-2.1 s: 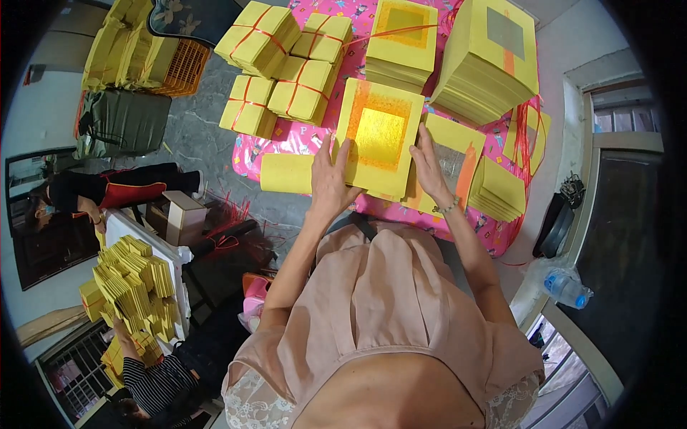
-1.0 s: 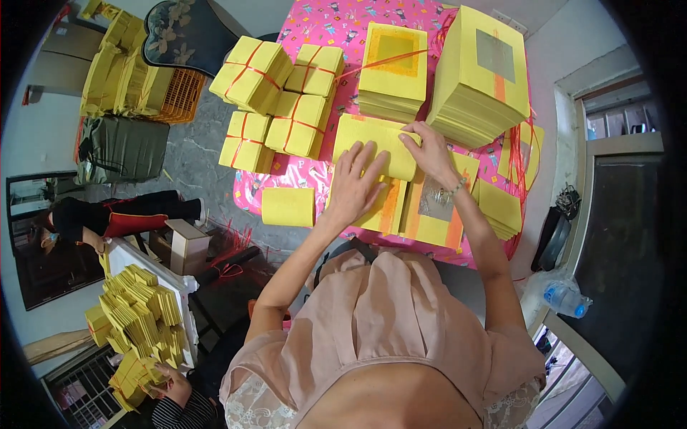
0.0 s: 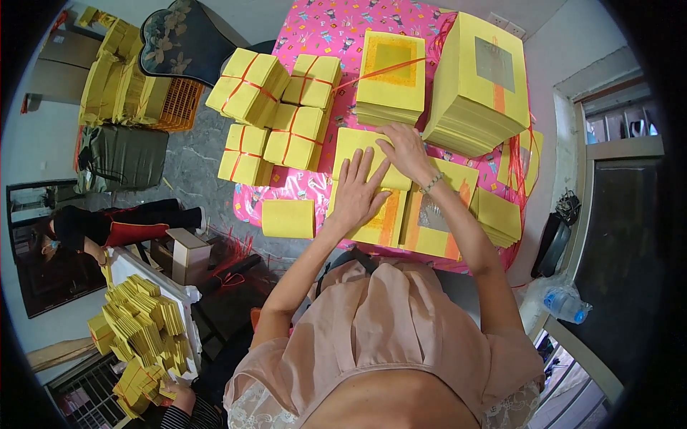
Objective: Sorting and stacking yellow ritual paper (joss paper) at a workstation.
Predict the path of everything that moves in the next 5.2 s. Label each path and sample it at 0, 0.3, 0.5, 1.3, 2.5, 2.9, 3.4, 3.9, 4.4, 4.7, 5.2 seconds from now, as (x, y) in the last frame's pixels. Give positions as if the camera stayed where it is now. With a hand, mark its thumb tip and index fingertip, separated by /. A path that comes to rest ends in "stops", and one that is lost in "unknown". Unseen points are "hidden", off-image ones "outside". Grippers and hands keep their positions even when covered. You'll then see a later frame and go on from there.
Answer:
right hand: (379, 143)/(378, 131) (410, 141)/(411, 131) (419, 172)/(419, 166) (405, 191)/(408, 185) (381, 143)/(385, 125) (375, 147)/(376, 130) (373, 144)/(377, 131) (373, 144)/(376, 131) (375, 142)/(377, 129) (387, 169)/(394, 164) (389, 185)/(397, 182)

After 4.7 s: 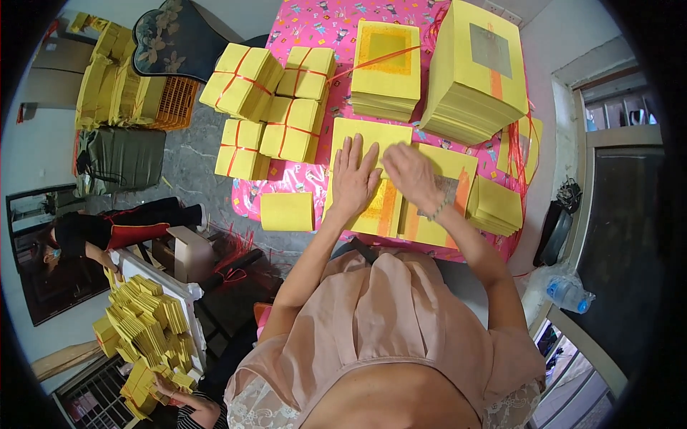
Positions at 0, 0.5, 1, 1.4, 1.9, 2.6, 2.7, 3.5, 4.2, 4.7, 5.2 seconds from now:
yellow joss paper with gold foil: (371, 145) (373, 144) (374, 146) (375, 146) (371, 139) (326, 165) (316, 170) (297, 204) (294, 206) (299, 194) (291, 203)
left hand: (379, 170)/(375, 143) (379, 169)/(374, 138) (381, 167)/(358, 132) (368, 162)/(345, 130) (360, 158)/(331, 144) (312, 188)/(290, 175) (303, 192)/(282, 179) (283, 216)/(270, 212) (281, 218)/(266, 215) (285, 204)/(268, 204) (318, 211)/(307, 198)
right hand: (385, 159)/(392, 153) (387, 175)/(396, 172) (396, 175)/(397, 172) (388, 179)/(391, 164) (393, 172)/(393, 161) (366, 184)/(371, 152) (360, 188)/(363, 155) (408, 198)/(405, 182) (405, 205)/(403, 191) (392, 232)/(394, 211) (395, 230)/(398, 220)

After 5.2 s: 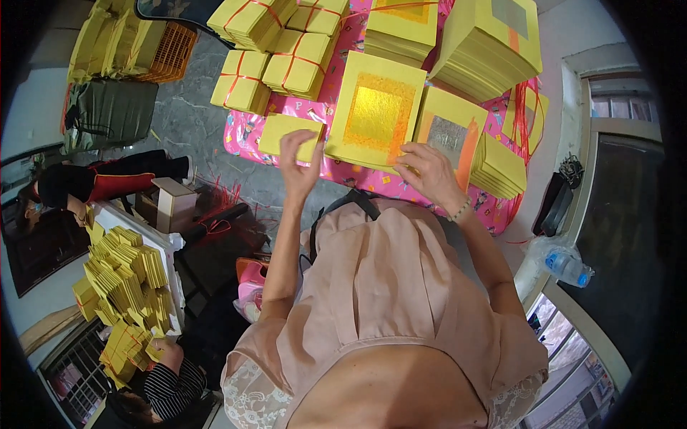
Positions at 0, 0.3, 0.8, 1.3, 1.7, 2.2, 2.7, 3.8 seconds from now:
yellow joss paper with gold foil: (377, 110) (377, 109) (377, 108) (378, 108) (380, 100) (380, 82) stops
left hand: (317, 145)/(307, 130) (360, 165)/(356, 150) (354, 154)/(354, 148) (355, 152)/(352, 148) (358, 143)/(353, 125) (390, 129)/(392, 96) (389, 130)/(391, 96) (386, 136)/(383, 104)
right hand: (399, 171)/(403, 161) (396, 164)/(400, 161) (395, 157)/(399, 156) (394, 158)/(398, 155) (395, 143)/(404, 139) (406, 79)/(415, 79) (381, 74)/(385, 59) (380, 75)/(383, 59)

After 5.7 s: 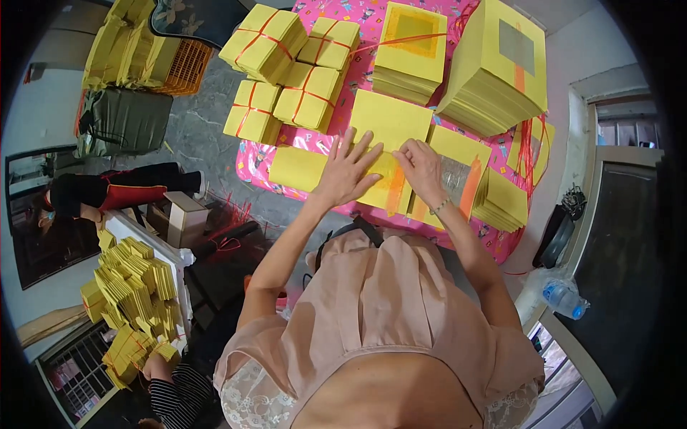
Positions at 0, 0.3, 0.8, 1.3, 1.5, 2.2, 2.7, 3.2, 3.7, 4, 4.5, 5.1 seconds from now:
yellow joss paper with gold foil: (390, 121) (390, 121) (388, 121) (391, 110) (393, 110) (342, 116) (300, 167) (306, 166) (301, 167) stops
yellow joss paper with gold foil: hidden hidden hidden hidden hidden (370, 165) (370, 165) (370, 165) (370, 165) (383, 156) stops
left hand: (380, 177)/(381, 145) (376, 174)/(376, 142) (367, 166)/(369, 137) (389, 133)/(364, 129) (388, 130)/(364, 127) (331, 136)/(330, 134) (294, 180)/(296, 182) (300, 177)/(302, 181) (289, 174)/(271, 176) (359, 190)/(356, 176) (372, 202)/(371, 194) (374, 195)/(369, 188)
right hand: (395, 155)/(406, 155) (399, 152)/(408, 153) (402, 159)/(410, 148) (408, 148)/(411, 134) (402, 151)/(406, 134) (418, 161)/(420, 146) (422, 178)/(419, 170) (415, 188)/(415, 177) (401, 210)/(404, 193) (400, 208)/(403, 201) stops

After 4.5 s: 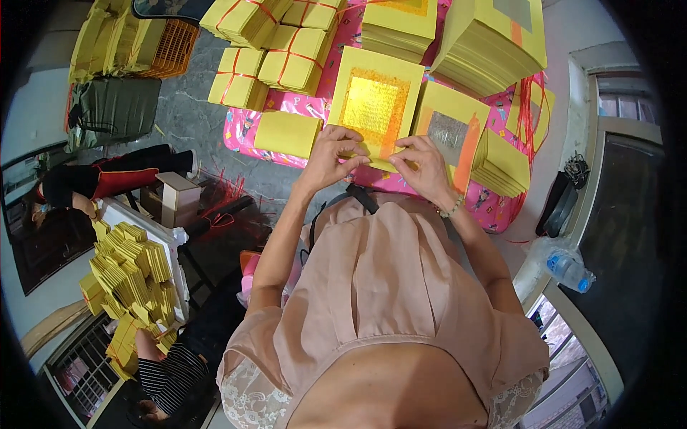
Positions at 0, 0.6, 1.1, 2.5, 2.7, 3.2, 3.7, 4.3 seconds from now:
yellow joss paper with gold foil: (375, 106) (374, 102) (376, 86) (376, 75) stops
left hand: (364, 162)/(363, 154) (365, 154)/(360, 148) (382, 149)/(380, 115) (390, 138)/(381, 96) (388, 137)/(381, 98) unknown
right hand: (394, 161)/(396, 158) (394, 162)/(395, 154) (407, 108)/(420, 112) (379, 71)/(382, 57) (379, 71)/(382, 57) (390, 109)/(396, 108) (385, 112)/(392, 111) (383, 109)/(395, 108)

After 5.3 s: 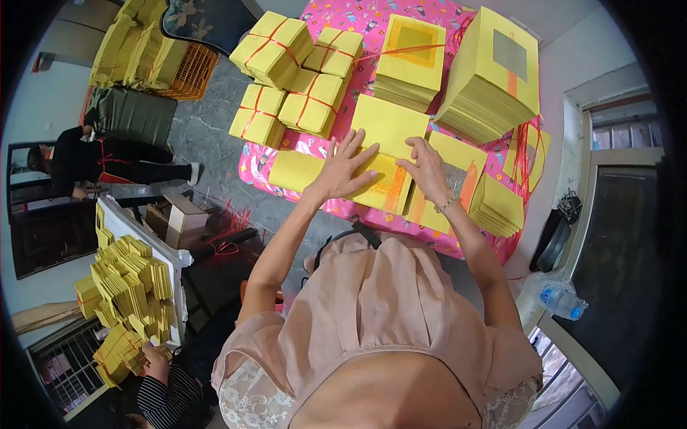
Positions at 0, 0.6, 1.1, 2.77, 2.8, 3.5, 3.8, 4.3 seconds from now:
yellow joss paper with gold foil: (389, 127) (389, 122) (289, 163) (298, 172) stops
yellow joss paper with gold foil: hidden hidden (381, 154) (383, 153) (384, 153) (383, 152) (383, 150) (384, 137)
left hand: (374, 177)/(376, 147) (391, 134)/(386, 138) (284, 176)/(285, 174) (343, 192)/(336, 178) (358, 201)/(355, 184) (370, 201)/(369, 195) (370, 197)/(366, 191) (381, 184)/(386, 164)
right hand: (399, 161)/(408, 151) (405, 155)/(408, 146) (408, 169)/(404, 158) (399, 207)/(401, 201) (399, 206)/(400, 201) (398, 203)/(400, 201) (395, 204)/(400, 195) (408, 151)/(415, 147)

